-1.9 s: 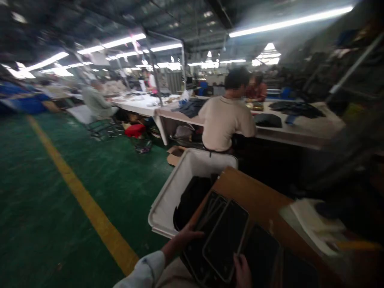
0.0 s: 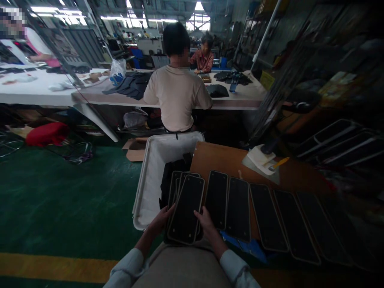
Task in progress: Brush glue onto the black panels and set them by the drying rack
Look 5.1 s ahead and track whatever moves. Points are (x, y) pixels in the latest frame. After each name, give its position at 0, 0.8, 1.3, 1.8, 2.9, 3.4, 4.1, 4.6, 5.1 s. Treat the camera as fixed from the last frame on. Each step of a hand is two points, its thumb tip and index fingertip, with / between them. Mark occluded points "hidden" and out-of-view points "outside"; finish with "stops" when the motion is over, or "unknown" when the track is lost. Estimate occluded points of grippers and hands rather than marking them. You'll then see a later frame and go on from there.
stack of black panels: (180, 205) (179, 200) (182, 200) (169, 198) (190, 181) (214, 166) stops
black panel with light trim: (187, 208) (185, 205) (188, 205) (193, 200) hidden hidden hidden hidden hidden
black panel with light trim: hidden hidden hidden hidden (199, 180) (221, 170) (242, 160) stops
left hand: (177, 204)/(180, 207) (177, 198)/(181, 205) (178, 195)/(181, 200) (169, 198)/(170, 195) (189, 178)/(189, 178) (217, 163)/(215, 165) (212, 165)/(209, 169) (216, 159)/(215, 163) (213, 157)/(212, 161)

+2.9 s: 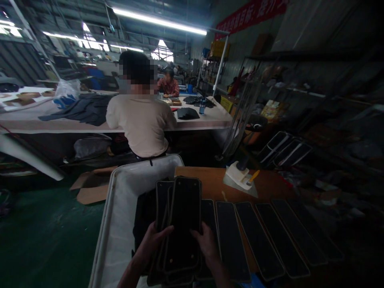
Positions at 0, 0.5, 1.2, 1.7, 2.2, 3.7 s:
stack of black panels: (175, 228) (200, 198) (197, 197) (198, 197) (197, 198) (186, 206)
black panel with light trim: (185, 222) (207, 198) (223, 181) stops
black panel with light trim: hidden hidden (201, 197) (205, 194) (206, 190) (204, 177)
left hand: (174, 225)/(172, 223) (202, 195)/(199, 196) (197, 198)/(194, 202) (200, 189)/(199, 193) (196, 186)/(195, 191) (181, 198)/(179, 203)

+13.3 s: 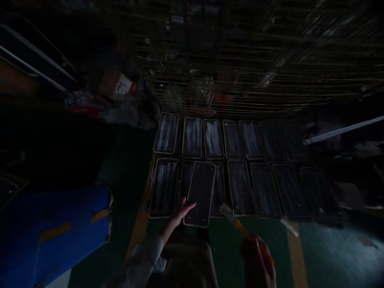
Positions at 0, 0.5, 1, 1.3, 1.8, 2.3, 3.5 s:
black panel with light trim: (198, 212) (200, 191) stops
yellow-handled glue brush: (241, 228) (218, 181) (215, 178) (208, 205) (209, 186) (201, 212) (198, 183)
right hand: (252, 243)/(252, 236) (222, 189)/(216, 184) (219, 185)/(213, 179) (216, 218)/(208, 211) (216, 195)/(209, 190) (209, 222)/(201, 218) (202, 191)/(196, 186)

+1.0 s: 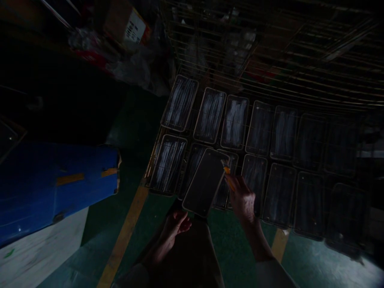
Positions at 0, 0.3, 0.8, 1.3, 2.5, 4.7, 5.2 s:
black panel with light trim: (205, 182) (207, 182) (206, 181) (206, 179) (205, 180) (181, 100) (181, 100)
yellow-handled glue brush: (229, 175) (213, 202) (220, 183) (203, 207) (206, 175) hidden (229, 187)
left hand: (189, 210)/(186, 214) (189, 209)/(187, 213) (189, 209)/(187, 214) (186, 208)/(186, 213) (184, 208)/(184, 213) (172, 123)/(169, 125) (182, 195)/(177, 197)
right hand: (232, 185)/(226, 176) (219, 219)/(211, 209) (225, 196)/(218, 188) (210, 221)/(201, 214) (210, 186)/(203, 178) unknown

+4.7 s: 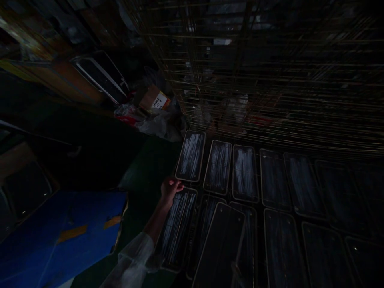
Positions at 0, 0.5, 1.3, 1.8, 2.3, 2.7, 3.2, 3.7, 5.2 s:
black panel with light trim: (220, 248) (220, 248) (221, 251) (221, 253) (220, 250) (220, 251) (219, 248) (218, 248) (250, 221)
yellow-handled glue brush: hidden (251, 272) outside (241, 241) (236, 240) (232, 240) outside (218, 249) hidden
left hand: (183, 178)/(179, 179) (191, 276)/(186, 277) outside outside outside outside outside outside (217, 231)/(215, 212)

